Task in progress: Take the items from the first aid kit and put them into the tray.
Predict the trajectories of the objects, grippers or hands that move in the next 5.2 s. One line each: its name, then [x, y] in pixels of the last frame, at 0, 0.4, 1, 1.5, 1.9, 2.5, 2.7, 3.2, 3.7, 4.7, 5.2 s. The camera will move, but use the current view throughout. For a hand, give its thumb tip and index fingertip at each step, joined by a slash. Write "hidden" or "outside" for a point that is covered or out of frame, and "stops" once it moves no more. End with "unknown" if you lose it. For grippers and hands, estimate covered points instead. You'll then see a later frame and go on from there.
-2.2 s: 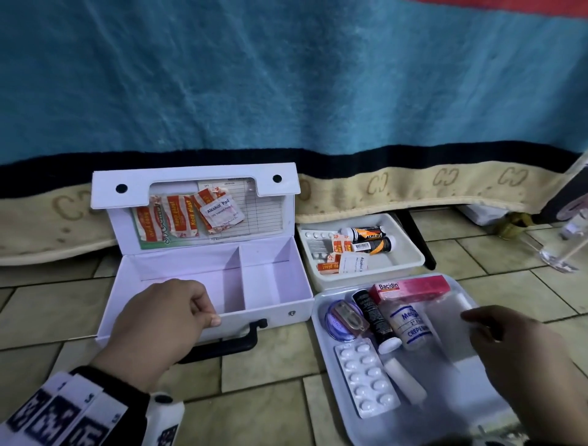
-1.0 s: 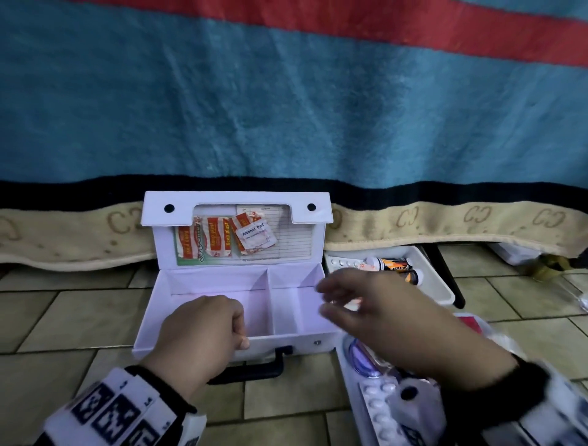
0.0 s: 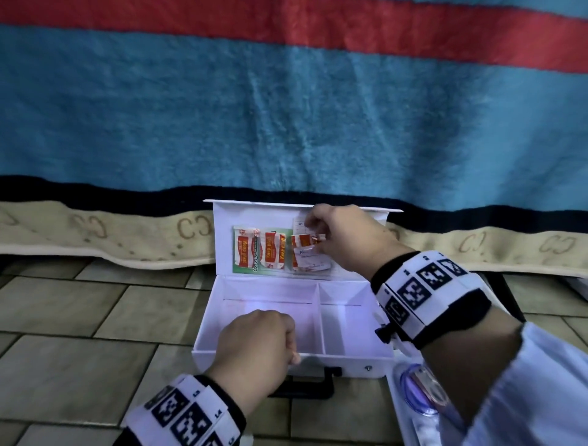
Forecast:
white alcohol pad packet: [312, 257] [371, 262] [510, 274] outside outside outside outside outside stops
orange plaster packet: hidden hidden hidden hidden outside [566, 445] [558, 443] outside outside stops
bunch of orange plasters: [305, 242] [307, 243] [474, 271] [566, 424] [537, 411] [493, 381] [489, 379] [549, 409] [541, 416] [535, 421] outside
left hand: [292, 338]/[287, 349] [289, 336]/[289, 348] [342, 334]/[334, 335] [580, 408]/outside outside/[585, 438] [505, 397]/[530, 394] [501, 395]/[518, 398] [557, 417]/[570, 412] [569, 440]/[562, 417] [545, 426]/outside outside
right hand: [314, 248]/[304, 228] [321, 234]/[314, 238] [508, 267]/[518, 269] outside outside outside outside outside outside outside outside

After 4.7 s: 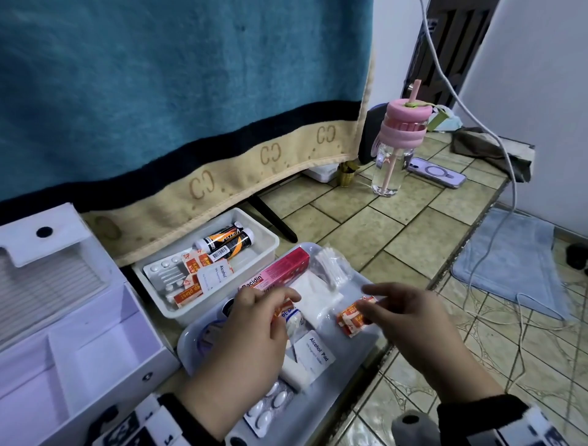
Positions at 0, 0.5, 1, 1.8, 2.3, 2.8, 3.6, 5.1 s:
bunch of orange plasters: [283, 308] [339, 308] [356, 320] hidden hidden hidden hidden [336, 330]
orange plaster packet: outside outside outside outside outside outside [24, 283] [323, 308]
orange plaster packet: outside outside outside outside outside outside outside [348, 320]
left hand: [285, 309]/[308, 289] [318, 329]/[309, 292] [272, 330]/[265, 311] outside outside outside outside [315, 305]/[303, 307]
right hand: [357, 302]/[359, 289] [352, 307]/[353, 322] [361, 317]/[382, 323] outside outside outside [10, 208]/[20, 220] [342, 321]/[337, 302]

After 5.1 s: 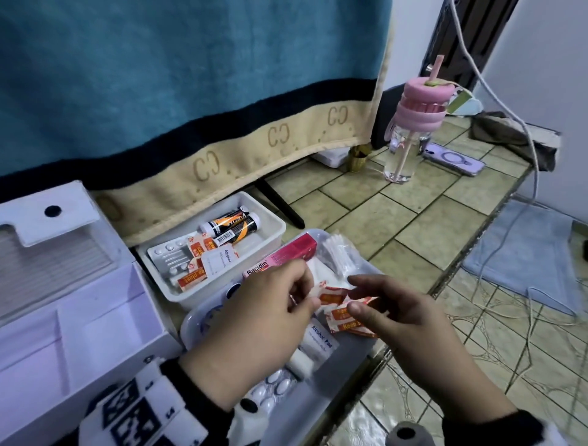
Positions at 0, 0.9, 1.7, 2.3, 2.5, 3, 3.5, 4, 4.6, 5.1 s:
orange plaster packet: [356, 310] [372, 302] stops
green first aid guide: outside outside outside outside outside outside outside [30, 204] [217, 233] [229, 245]
white lined card: outside outside outside outside outside outside outside [29, 157] [387, 214] [375, 216]
left hand: [322, 293]/[309, 295] [302, 288]/[289, 289] outside outside outside outside outside outside [193, 254]/[196, 247] [214, 268]/[223, 272]
right hand: [350, 311]/[345, 292] [375, 274]/[376, 265] [59, 315]/[52, 258] [26, 228]/outside outside [4, 229]/outside outside [203, 117]/[210, 122] [405, 208]/[402, 209] [388, 211]/[387, 210]

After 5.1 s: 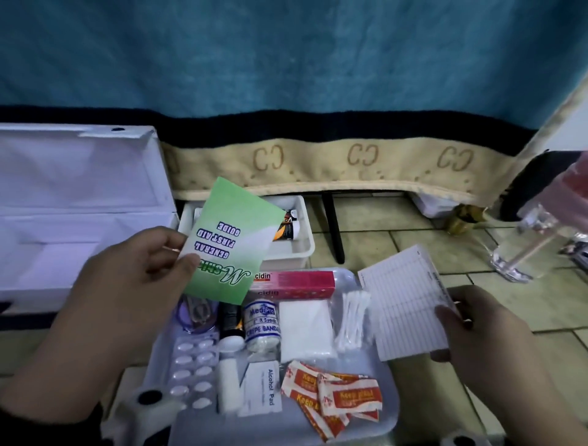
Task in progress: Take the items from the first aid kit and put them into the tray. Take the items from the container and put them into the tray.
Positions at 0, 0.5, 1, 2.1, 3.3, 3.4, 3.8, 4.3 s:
green first aid guide: [231, 241] [226, 260] [261, 261] [370, 309] [321, 350] stops
white lined card: [408, 303] [369, 303] [355, 313] [366, 352] [366, 352] hidden hidden hidden
white alcohol pad packet: [239, 247] [239, 247] [239, 247] [239, 247] [238, 245] [238, 246] [285, 352] [274, 384]
left hand: [196, 255]/[197, 262] [202, 275]/[200, 286] [239, 280]/[243, 288] [229, 273]/[227, 274] [161, 267]/[152, 280] [162, 269]/[147, 284] [168, 273]/[149, 285] [167, 274]/[159, 277]
right hand: [442, 305]/[437, 304] [390, 324]/[385, 313] [371, 287]/[365, 272] [395, 309]/[393, 308] [246, 243]/[245, 247] [247, 243]/[244, 248] [277, 349]/[262, 340] [242, 328]/[262, 314]

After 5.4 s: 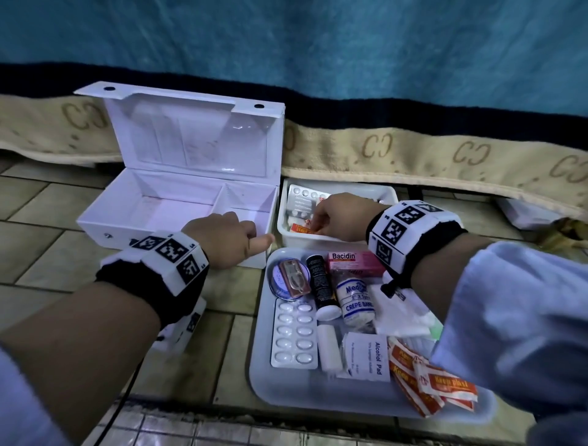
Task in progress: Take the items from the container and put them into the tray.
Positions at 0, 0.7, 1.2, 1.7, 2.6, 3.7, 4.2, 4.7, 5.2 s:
white gauze roll: hidden hidden hidden [311, 287] [272, 294] stops
blister pack of round pills: [303, 200] [303, 200] [303, 200] [303, 200] [303, 200] [310, 182] [341, 188] [290, 405] [288, 367]
right hand: [314, 227]/[311, 227] [318, 227]/[313, 224] [308, 228]/[315, 223] [323, 294]/[308, 282] [318, 218]/[316, 220] [325, 199]/[319, 181] [356, 184]/[375, 164] [306, 413]/[294, 423] [311, 364]/[292, 376]

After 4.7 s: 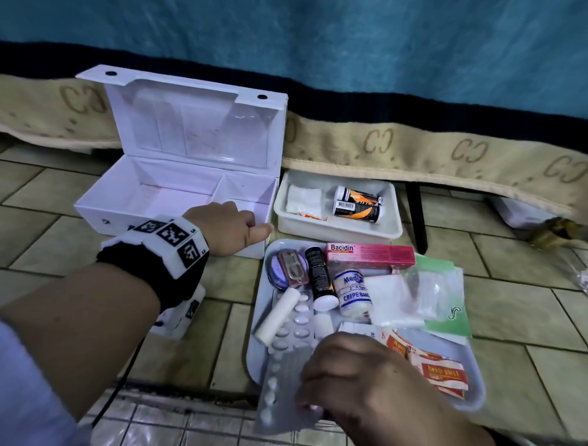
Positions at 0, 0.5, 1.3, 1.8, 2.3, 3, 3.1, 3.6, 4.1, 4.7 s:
blister pack of round pills: [287, 390] [285, 354] [278, 334] [285, 332] stops
black and orange tube: [357, 211] [357, 211] [357, 211] [357, 211] [350, 207] [393, 255] [395, 282] [396, 288] stops
black and orange tube: [358, 196] [358, 196] [358, 196] [358, 196] [358, 196] [358, 196] [358, 196] [359, 197] [351, 206] [414, 239]
right hand: [303, 397]/[291, 406] [309, 350]/[289, 362] [313, 377]/[293, 360] [295, 324]/[304, 311] [338, 211]/[360, 230] [408, 271]/[396, 268] [410, 301]/[398, 297] [371, 206]/[368, 202] [359, 220]/[364, 221] [433, 257]/[428, 243]

